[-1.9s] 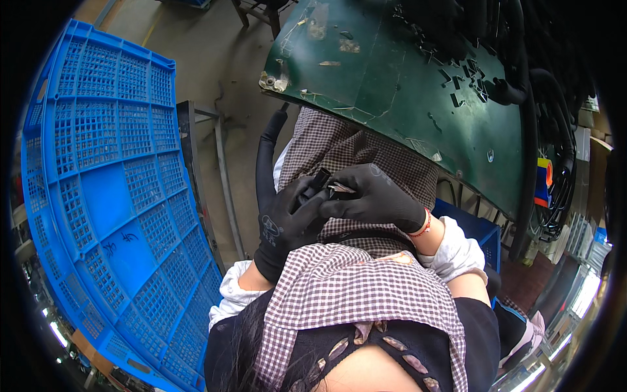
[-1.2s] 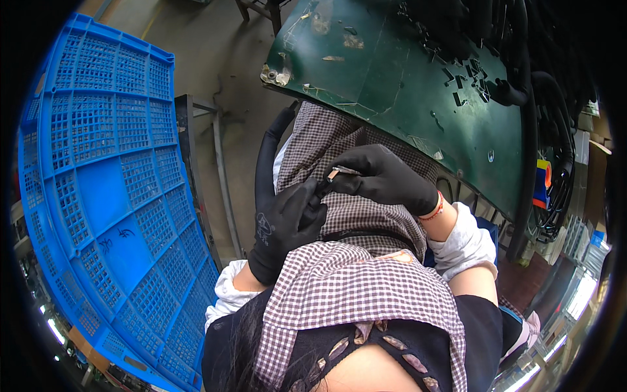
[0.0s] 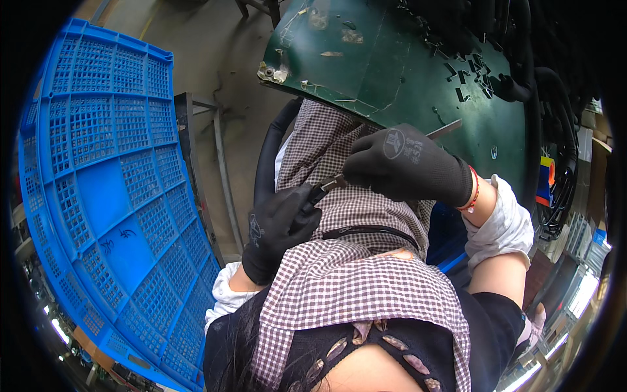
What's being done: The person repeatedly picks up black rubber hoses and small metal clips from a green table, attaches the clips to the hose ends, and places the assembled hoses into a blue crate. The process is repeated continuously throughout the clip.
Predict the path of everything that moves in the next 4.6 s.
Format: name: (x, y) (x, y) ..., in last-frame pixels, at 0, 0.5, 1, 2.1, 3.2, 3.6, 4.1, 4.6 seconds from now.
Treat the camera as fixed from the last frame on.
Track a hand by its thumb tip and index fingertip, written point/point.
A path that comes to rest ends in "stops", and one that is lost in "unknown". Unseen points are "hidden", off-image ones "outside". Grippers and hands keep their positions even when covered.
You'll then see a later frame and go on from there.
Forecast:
black foam-covered curved hose: (265, 176) (266, 171) (231, 184) (277, 229) (216, 227) (372, 263) (562, 291) (482, 277)
flat metal strip tool: (392, 154) (407, 146) (394, 152) (459, 210) (432, 163) (435, 194) (506, 308) (477, 307)
left hand: (317, 215)/(307, 187) (305, 212)/(302, 187) (117, 226)/(109, 198) (337, 227)/(274, 158) (188, 236)/(81, 169) unknown
right hand: (360, 179)/(358, 174) (375, 166)/(368, 157) (332, 192)/(335, 160) (532, 190)/(459, 178) (354, 200)/(339, 166) (380, 224)/(396, 197) (516, 294)/(516, 292) (476, 301)/(474, 307)

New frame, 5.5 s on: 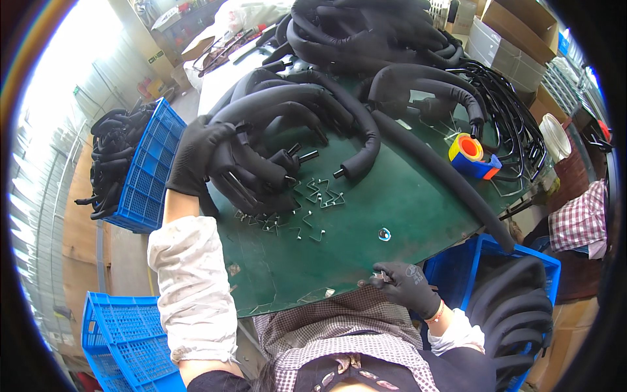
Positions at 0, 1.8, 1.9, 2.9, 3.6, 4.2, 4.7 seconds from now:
black foam-covered curved hose: (230, 122) (255, 358) (254, 360) (246, 364) (251, 362) (256, 362) (258, 361)
flat metal strip tool: (382, 278) hidden hidden (285, 346) (292, 324) (290, 334) (282, 347)
small metal spring clip: hidden (321, 222) (321, 222) (278, 351) (281, 336) (288, 346) hidden
left hand: (232, 126)/(221, 118) (255, 362)/(256, 350) (254, 362)/(257, 352) (285, 355)/(276, 345) (297, 362)/(271, 349) (302, 368)/(286, 359) (301, 371)/(287, 364)
right hand: (373, 282)/(379, 272) (325, 227)/(329, 223) (324, 229)/(328, 225) (275, 363)/(286, 350) (280, 345)/(288, 338) (293, 352)/(289, 350) (287, 361)/(294, 361)

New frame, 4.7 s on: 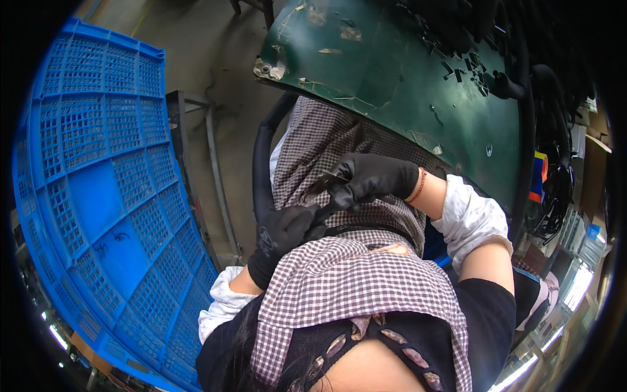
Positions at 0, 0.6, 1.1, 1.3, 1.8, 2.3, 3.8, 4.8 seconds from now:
black foam-covered curved hose: (262, 181) (260, 182) (259, 181) (259, 183) (239, 187) (226, 254) (243, 198) (261, 160)
flat metal strip tool: (333, 178) (390, 169) (399, 175) (403, 172) (424, 130) (325, 97) (329, 146) (390, 122)
left hand: (320, 224)/(313, 206) (314, 223)/(304, 205) (320, 226)/(310, 204) (323, 229)/(318, 207) (257, 213)/(249, 198) (107, 318)/(120, 323) (301, 188)/(271, 140) (300, 174)/(305, 154)
right hand: (334, 204)/(333, 207) (365, 185)/(362, 177) (370, 197)/(370, 195) (372, 201)/(372, 199) (379, 155)/(372, 147) (324, 121)/(314, 100) (317, 156)/(316, 148) (377, 138)/(384, 128)

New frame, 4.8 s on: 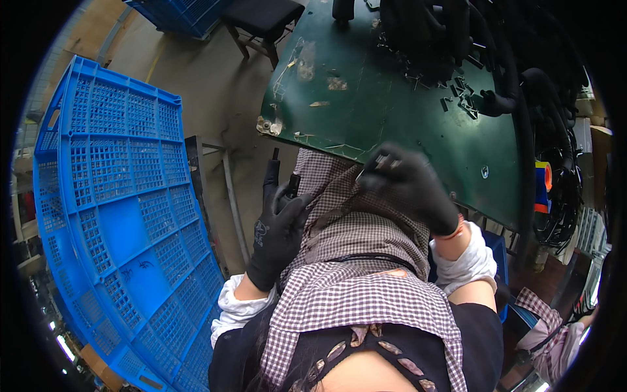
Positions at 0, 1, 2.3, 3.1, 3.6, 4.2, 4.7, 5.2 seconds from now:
black foam-covered curved hose: (269, 201) (269, 207) (270, 213) (271, 210) (188, 149) (454, 156) (446, 346) (488, 316)
flat metal strip tool: (377, 163) (337, 207) (381, 200) (396, 183) (382, 170) (490, 276) (466, 355) (524, 249)
left hand: (303, 213)/(307, 196) (321, 231)/(316, 209) (326, 242)/(314, 220) (323, 246)/(314, 226) (193, 230)/(169, 206) (338, 124)/(349, 75) (413, 179)/(419, 170) (384, 185)/(390, 176)
right hand: (366, 179)/(373, 169) (323, 228)/(328, 218) (358, 213)/(353, 207) (365, 210)/(359, 204) (339, 190)/(331, 174) (468, 263)/(482, 256) (470, 349)/(462, 356) (520, 249)/(520, 253)

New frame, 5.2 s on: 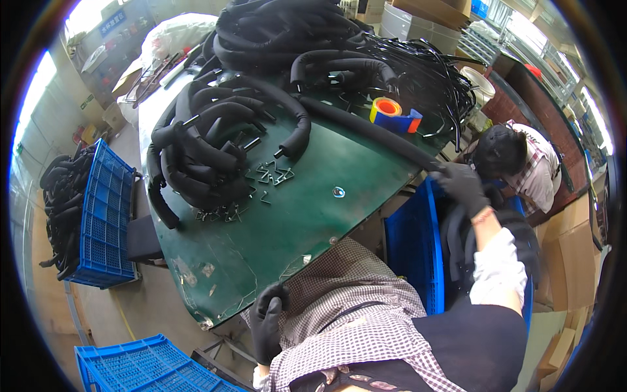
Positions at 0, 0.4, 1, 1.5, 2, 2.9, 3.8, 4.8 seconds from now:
black foam-covered curved hose: (266, 88) (263, 90) (301, 113) (170, 320) outside (245, 355) (244, 361) (249, 360)
flat metal strip tool: (439, 169) (303, 134) (323, 79) (312, 355) (242, 333) (249, 253) (284, 332) (272, 324)
left hand: (278, 300)/(281, 288) (268, 307)/(270, 297) (273, 308)/(265, 294) (267, 342)/(226, 349) (307, 386)/(279, 380) (287, 370)/(261, 350) (284, 346)/(270, 340) (300, 348)/(277, 340)
right hand: (434, 175)/(442, 173) (309, 149)/(302, 134) (291, 108)/(289, 82) outside/(243, 377) (246, 354)/(244, 353) (256, 262)/(258, 253) (282, 347)/(271, 338) (280, 346)/(280, 336)

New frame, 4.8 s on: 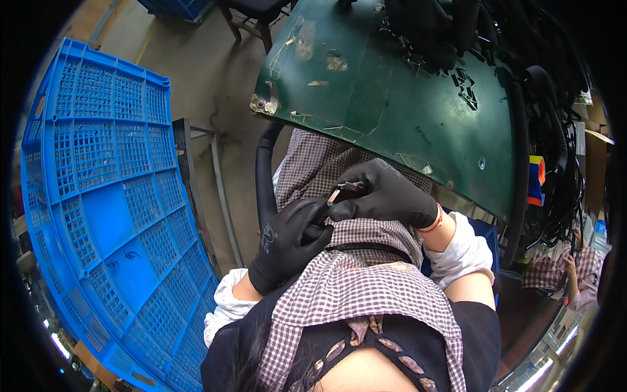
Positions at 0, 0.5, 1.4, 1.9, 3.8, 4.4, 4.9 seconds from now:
black foam-covered curved hose: (265, 191) (266, 190) (266, 193) (239, 198) (268, 183) (259, 193) (261, 196)
flat metal strip tool: (351, 185) (335, 192) (401, 183) (390, 175) hidden (322, 198) (344, 186)
small metal spring clip: hidden hidden hidden hidden (409, 75) (309, 212) (327, 194)
left hand: (333, 233)/(324, 203) (331, 235)/(324, 217) (335, 236)/(331, 216) (311, 246)/(308, 220) (286, 205)/(292, 190) (314, 224)/(313, 204) (315, 230)/(305, 199)
right hand: (334, 217)/(336, 203) (329, 225)/(336, 222) (365, 217)/(360, 212) (362, 213)/(350, 207) (412, 93)/(414, 85) (310, 223)/(319, 213) (329, 210)/(332, 197)

